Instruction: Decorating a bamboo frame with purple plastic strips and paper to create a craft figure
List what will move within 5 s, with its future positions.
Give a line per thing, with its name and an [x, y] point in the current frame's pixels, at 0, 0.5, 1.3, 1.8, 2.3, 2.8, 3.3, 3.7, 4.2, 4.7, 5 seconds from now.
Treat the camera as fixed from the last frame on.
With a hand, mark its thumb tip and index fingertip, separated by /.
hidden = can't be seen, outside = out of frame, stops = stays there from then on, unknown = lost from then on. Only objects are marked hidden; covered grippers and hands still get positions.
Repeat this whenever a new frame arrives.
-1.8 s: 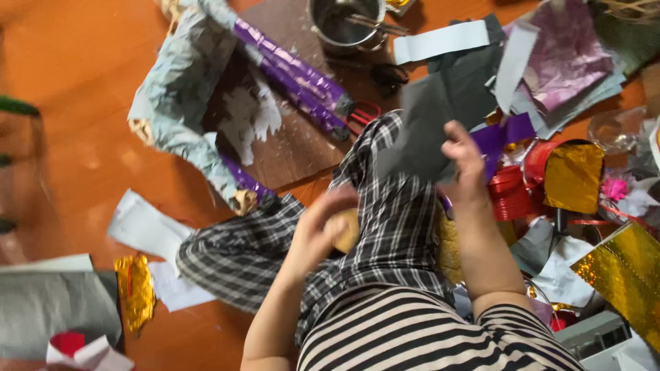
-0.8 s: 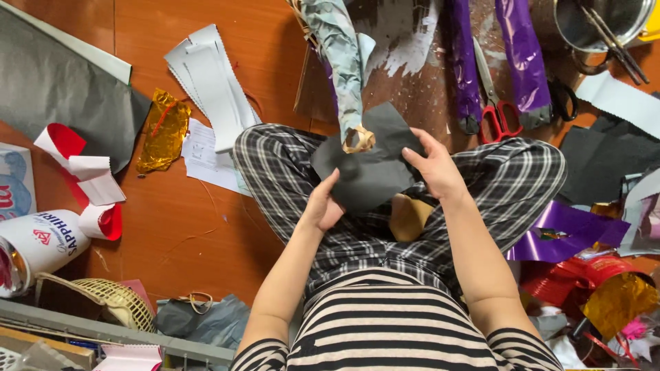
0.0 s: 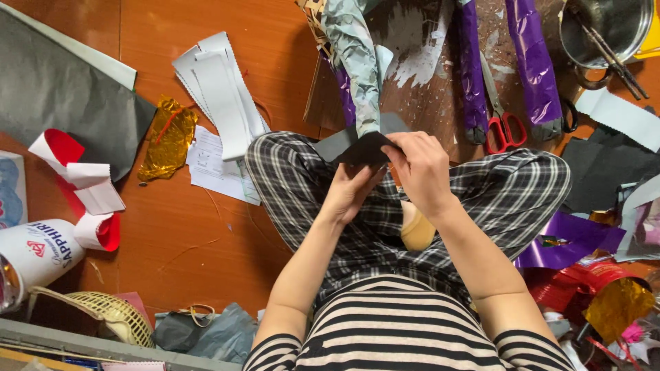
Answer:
paper-covered bamboo horse figure: [351, 36] [351, 34] [351, 41] [357, 38] [354, 25] outside outside outside outside outside outside
black paper sheet: [363, 146] [371, 139] [404, 143] [405, 141] [379, 159] [373, 151] [360, 160] [361, 152] [352, 156] [358, 156] [361, 150]
long purple strip with white backing: [639, 204] [639, 204] [639, 204] [639, 204] [639, 204] [639, 204] [639, 204] outside outside outside [617, 16]
left hand: [369, 169]/[361, 147] [375, 133]/[359, 121] [387, 133]/[354, 113] [389, 135]/[361, 114] [369, 139]/[396, 128] [383, 142]/[386, 136] [367, 140]/[372, 112] [367, 128]/[372, 108] [357, 134]/[360, 106] [362, 127]/[362, 128] [369, 122]/[367, 122]
right hand: [382, 144]/[386, 141] [381, 131]/[392, 129] [451, 166]/[452, 166] [401, 138]/[415, 128] [355, 117]/[381, 59] [388, 75]/[421, 29] [625, 252]/[636, 246] [650, 187]/outside outside outside [645, 15]/outside

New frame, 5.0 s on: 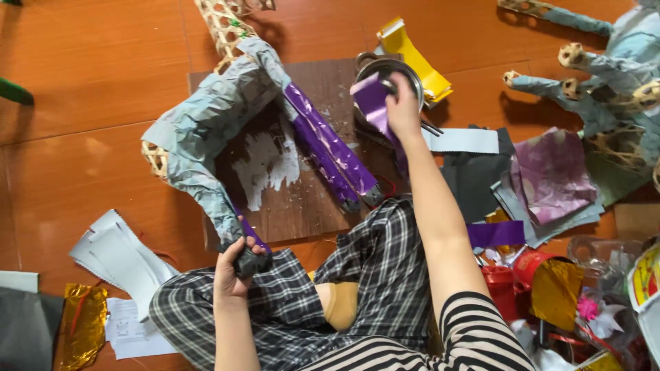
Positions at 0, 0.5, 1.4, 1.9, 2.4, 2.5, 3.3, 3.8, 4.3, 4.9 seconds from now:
paper-covered bamboo horse figure: [211, 118] [208, 112] [207, 148] [181, 174] [196, 167] [198, 166] [198, 161] [211, 142] [205, 163] [197, 165]
black paper sheet: [245, 262] [244, 260] [261, 256] [262, 259] [262, 261] [263, 259] hidden hidden hidden hidden
long purple strip with white backing: [375, 105] [386, 153] [326, 228] [333, 237] [341, 232] [334, 224] [323, 201] [331, 206] [336, 218] [188, 262]
left hand: [242, 237]/[242, 237] [239, 236]/[238, 236] [233, 227]/[254, 231] [199, 248]/[224, 243] [235, 247]/[234, 251] [235, 246]/[235, 250] [246, 248]/[233, 242] [269, 237]/[248, 236] [239, 243]/[245, 230] [157, 257]/[105, 271]
right hand: [389, 99]/[391, 76] [348, 101]/[358, 116] [241, 253]/[222, 242] [238, 273]/[215, 261] [289, 228]/[279, 261] [285, 227]/[289, 233] [277, 229]/[285, 231] [268, 233]/[262, 238] [228, 242]/[241, 208] [233, 250]/[238, 209]

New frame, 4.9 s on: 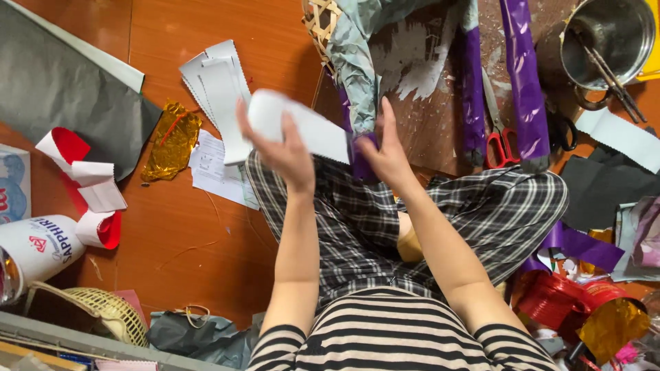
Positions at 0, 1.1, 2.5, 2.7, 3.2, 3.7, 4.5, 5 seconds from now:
paper-covered bamboo horse figure: [371, 15] [384, 13] outside outside outside outside outside outside
long purple strip with white backing: [304, 129] [427, 121] [448, 87] [438, 91] [405, 91] [308, 95] [385, 95] [380, 88]
left hand: [285, 109]/[237, 100] [382, 152]/[365, 136] [376, 120]/[333, 93] [390, 128]/[352, 101] [388, 144]/[355, 111] [320, 88]/[280, 68] [386, 105]/[345, 82] [379, 111]/[346, 86]
right hand: [355, 142]/[383, 98] [452, 137]/[433, 168] [395, 113]/[392, 132] [411, 111]/[406, 115] [343, 109]/[365, 134] [346, 111]/[385, 62] [386, 94]/[391, 106] [363, 92]/[374, 74]

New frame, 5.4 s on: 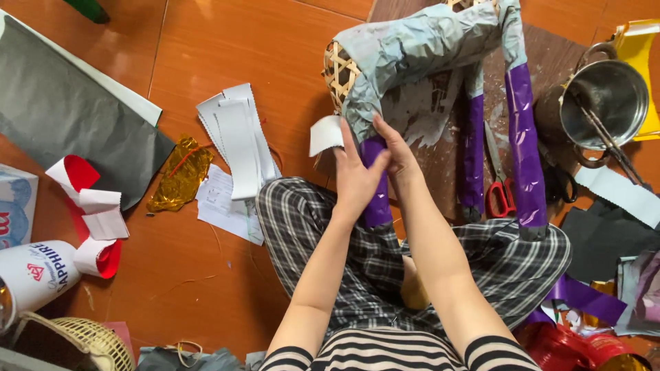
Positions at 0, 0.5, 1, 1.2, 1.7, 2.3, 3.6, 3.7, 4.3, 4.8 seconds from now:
paper-covered bamboo horse figure: [418, 49] [420, 35] [471, 52] [474, 65] [527, 57] [578, 76] [301, 59] [321, 29] [334, 58] [334, 58]
black paper sheet: [379, 229] [380, 225] [382, 227] [381, 228] [383, 214] [389, 213] hidden hidden hidden hidden
long purple strip with white backing: [371, 165] [370, 161] [370, 163] [373, 165] [384, 150] [395, 146] hidden hidden [344, 118] [344, 118]
purple strip with white backing: [583, 299] [583, 299] [583, 299] [583, 299] [583, 299] [583, 299] [583, 299] [583, 299] [597, 321] [607, 281]
left hand: [393, 156]/[341, 120] [379, 96]/[364, 65] [368, 84]/[354, 63] [362, 89]/[353, 61] [367, 74]/[360, 54] [348, 39]/[311, 18] [287, 180]/[238, 137] [268, 179]/[248, 157] [387, 235]/[394, 219] [473, 272]/[492, 248]
right hand: [377, 107]/[360, 119] [380, 127]/[360, 146] [387, 134]/[369, 146] [387, 136]/[372, 142] [395, 121]/[381, 125] [371, 176]/[395, 136] [406, 177]/[419, 138] [443, 190]/[441, 170] [557, 297]/[574, 300] [507, 275]/[497, 277]

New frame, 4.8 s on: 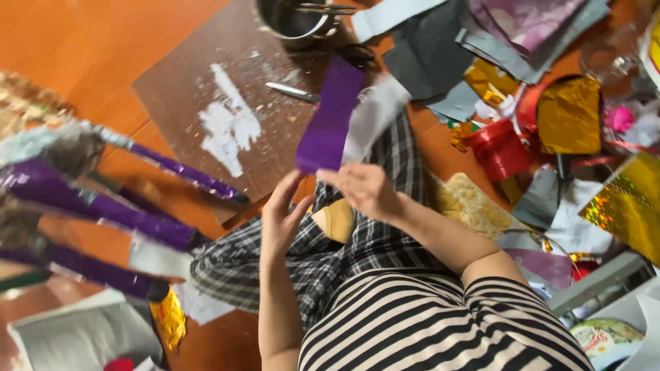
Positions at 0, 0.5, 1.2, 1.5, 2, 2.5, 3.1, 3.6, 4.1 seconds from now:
purple strip with white backing: [332, 118] [220, 174] [157, 195] [156, 204] [251, 218] [248, 230] [244, 248] [277, 213] [282, 204]
left hand: [316, 196]/[304, 171] [259, 178]/[208, 133] [143, 136]/[123, 128] [150, 117]/[110, 92] [246, 179]/[243, 163] [243, 191]/[240, 180] [248, 191]/[256, 188] [279, 183]/[277, 175] [296, 207]/[286, 178]
right hand: [333, 174]/[330, 182] [276, 148]/[247, 128] [251, 145]/[212, 93] [248, 114]/[233, 82] [249, 179]/[241, 169] [242, 179]/[249, 184] [241, 201]/[251, 203] [296, 305]/[302, 290] [291, 251]/[290, 251]

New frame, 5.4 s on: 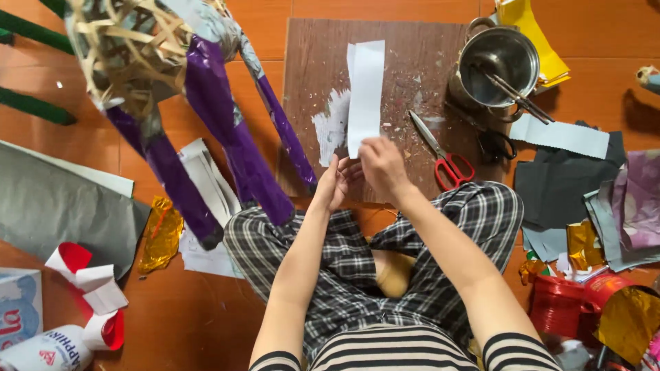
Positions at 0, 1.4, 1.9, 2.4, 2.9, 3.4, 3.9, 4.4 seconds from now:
purple strip with white backing: [365, 98] [371, 134] [364, 137] [362, 142] [354, 143] [351, 134] [348, 134] [346, 137]
pair of dark chopsticks: [518, 98] [486, 117] [369, 114] [369, 122] [356, 137] [364, 184] [376, 200] hidden
left hand: [333, 155]/[357, 157] [355, 172]/[352, 172] [354, 178]/[352, 179] [354, 181]/[352, 177] [354, 184]/[354, 179] [350, 172]/[352, 171] [342, 165]/[347, 164] [343, 172]/[349, 154]
right hand: [363, 147]/[361, 149] [500, 146]/[491, 135] [389, 151]/[381, 126] [388, 163]/[384, 141] [379, 183]/[371, 155] [392, 233]/[381, 206] [404, 243]/[390, 215] [509, 101]/[516, 78]

